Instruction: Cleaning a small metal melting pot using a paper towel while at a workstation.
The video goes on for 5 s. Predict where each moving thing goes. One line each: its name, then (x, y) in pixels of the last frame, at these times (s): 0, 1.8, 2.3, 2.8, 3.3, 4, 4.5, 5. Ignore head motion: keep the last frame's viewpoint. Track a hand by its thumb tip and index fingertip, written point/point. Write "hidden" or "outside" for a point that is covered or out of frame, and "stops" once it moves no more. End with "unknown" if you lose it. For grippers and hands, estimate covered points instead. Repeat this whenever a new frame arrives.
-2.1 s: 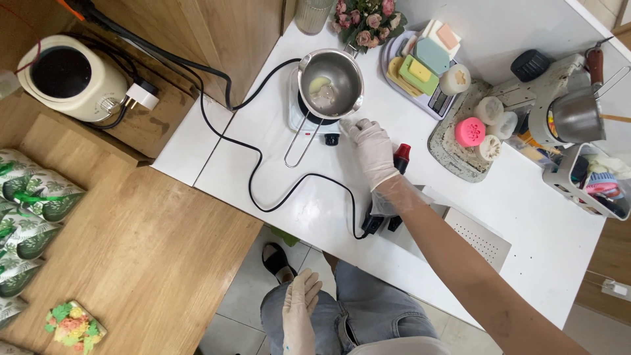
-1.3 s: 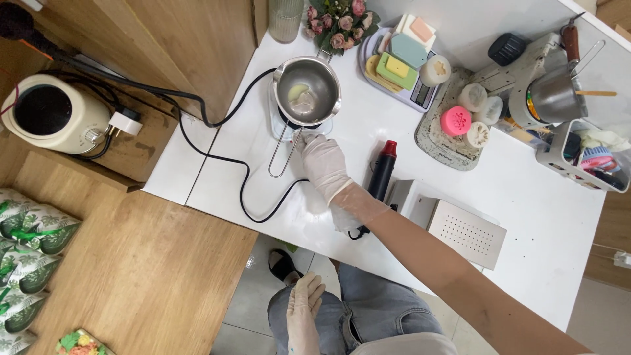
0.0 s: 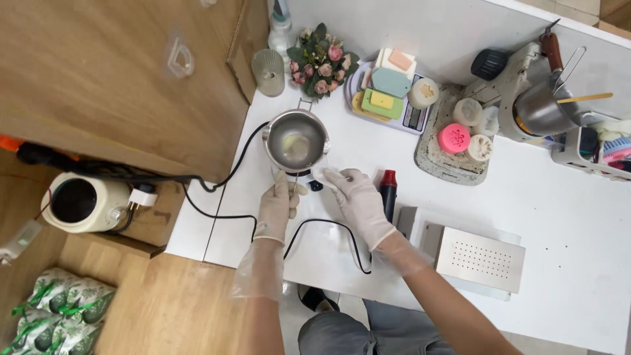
small steel melting pot with wire handle: (296, 141) hidden hidden (254, 223) (236, 231) (232, 228) (226, 234) (234, 234)
white paper towel: hidden hidden (312, 189) (345, 211) (347, 221) (320, 159) (269, 157) (269, 163)
right hand: (334, 189)/(323, 174) (281, 169)/(261, 145) (323, 193)/(323, 190) (368, 210)/(353, 205) (344, 214)/(348, 205) (313, 156)/(313, 153) (283, 174)/(262, 155) (273, 179)/(264, 169)

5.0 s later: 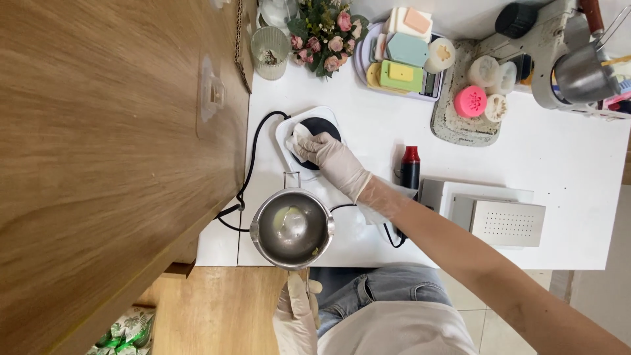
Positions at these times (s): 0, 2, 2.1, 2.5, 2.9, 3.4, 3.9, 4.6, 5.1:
small steel melting pot with wire handle: (292, 229) (289, 225) (292, 217) (427, 64) hidden hidden hidden outside outside
white paper towel: (298, 140) (309, 155) (330, 152) (409, 148) (532, 113) outside outside outside outside
left hand: (294, 276)/(315, 290) (286, 311)/(311, 326) (283, 285)/(310, 304) (356, 124)/(359, 185) unknown
right hand: (305, 157)/(293, 147) (313, 154)/(313, 148) (333, 157)/(332, 145) (428, 148)/(408, 127) (563, 119)/(542, 81) outside outside outside outside

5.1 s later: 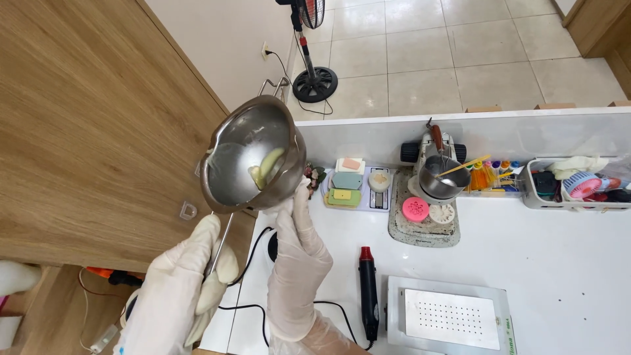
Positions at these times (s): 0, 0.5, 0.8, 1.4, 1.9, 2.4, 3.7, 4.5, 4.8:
small steel melting pot with wire handle: (252, 156) (266, 168) (256, 194) (236, 219) (246, 223) (277, 247) (267, 257) (247, 255) (247, 257)
white paper towel: (286, 202) (327, 182) (307, 159) (280, 177) (281, 247) hidden (302, 274) (280, 282) (296, 270)
left hand: (208, 218)/(226, 275) (222, 235)/(231, 293) (200, 271)/(204, 305) (187, 276)/(209, 291) (238, 283)/(260, 311) (266, 305)/(285, 336) (257, 313)/(275, 344) (242, 309)/(263, 334) (240, 310)/(260, 339)
right hand: (281, 215)/(299, 187) (313, 223)/(322, 197) (315, 198)/(310, 169) (282, 220)/(279, 190) (278, 261)/(285, 234) (321, 228)/(298, 228) (306, 234)/(279, 242) (299, 273)/(282, 263) (303, 267)/(294, 249)

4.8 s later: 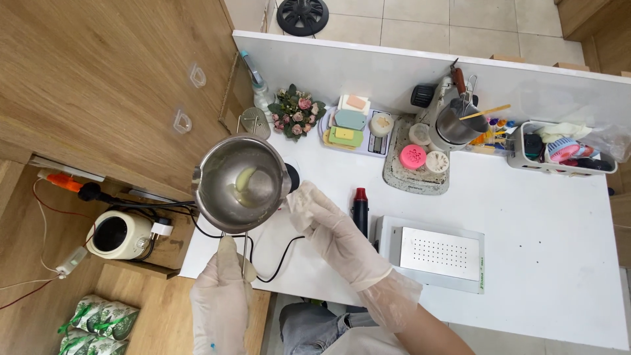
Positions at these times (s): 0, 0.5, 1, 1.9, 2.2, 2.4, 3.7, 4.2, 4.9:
small steel melting pot with wire handle: (242, 183) (235, 178) (238, 187) (229, 194) (242, 198) (229, 192) (240, 190) (234, 187) (224, 183)
white paper towel: (301, 206) (282, 168) (279, 138) (289, 179) (295, 169) (288, 176) (291, 144) (292, 147) (256, 136)
left hand: (229, 241)/(251, 275) (218, 240)/(241, 281) (208, 254)/(229, 284) (209, 258)/(228, 289) (217, 258)/(237, 287) (215, 256)/(234, 286) (212, 256)/(231, 281) (206, 255)/(227, 279) (186, 250)/(206, 263)
right hand: (312, 204)/(299, 183) (279, 194)/(277, 174) (283, 182)/(278, 155) (287, 209)/(288, 173) (296, 201)/(289, 169) (294, 209)/(293, 174) (296, 182)/(284, 152) (294, 195)/(289, 158) (275, 138)/(250, 134)

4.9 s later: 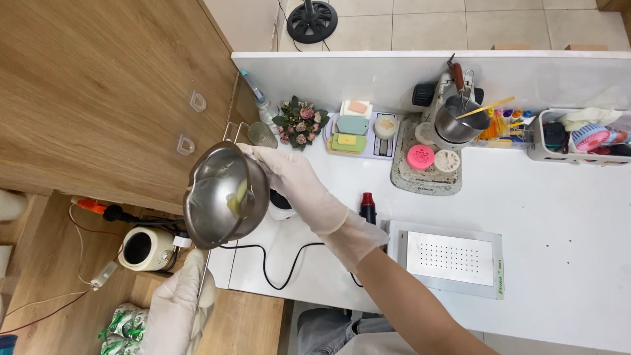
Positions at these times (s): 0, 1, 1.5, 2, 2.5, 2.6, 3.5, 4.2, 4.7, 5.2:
small steel melting pot with wire handle: (226, 195) (286, 57) (297, 64) (292, 105) (286, 121) (295, 124) (324, 147) (334, 185) (328, 178) (317, 162)
white paper towel: (246, 150) (247, 93) (312, 115) (338, 112) (326, 134) (333, 136) (290, 155) (301, 157) (303, 135) hidden
left hand: (196, 258)/(214, 269) (253, 102)/(265, 141) (280, 109)/(289, 130) (276, 152)/(295, 182) (271, 166)/(289, 196) (279, 168)/(298, 198) (310, 191)/(316, 199) (300, 226)/(302, 254) (301, 229)/(312, 262) (300, 217)/(316, 242)
right hand: (261, 150)/(241, 149) (286, 102)/(266, 93) (322, 108)/(312, 99) (353, 101)/(339, 91) (343, 151)/(328, 141) (334, 152)/(328, 148) (347, 145)/(321, 135) (357, 149)/(339, 146) (361, 171)/(344, 158) (315, 177)/(311, 162)

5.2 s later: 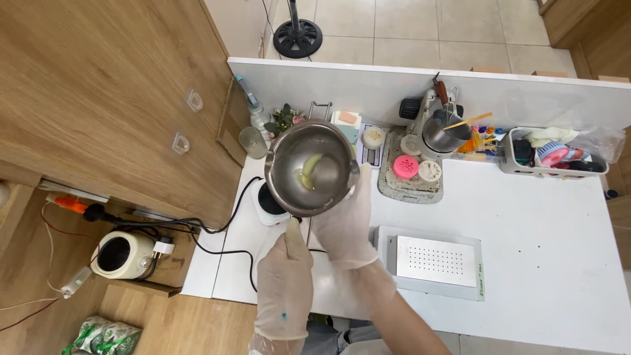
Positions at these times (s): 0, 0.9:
small steel melting pot with wire handle: (311, 169) (284, 199)
left hand: (292, 224)/(305, 250) (276, 251)/(310, 253)
right hand: (311, 184)/(305, 169) (332, 176)/(301, 170)

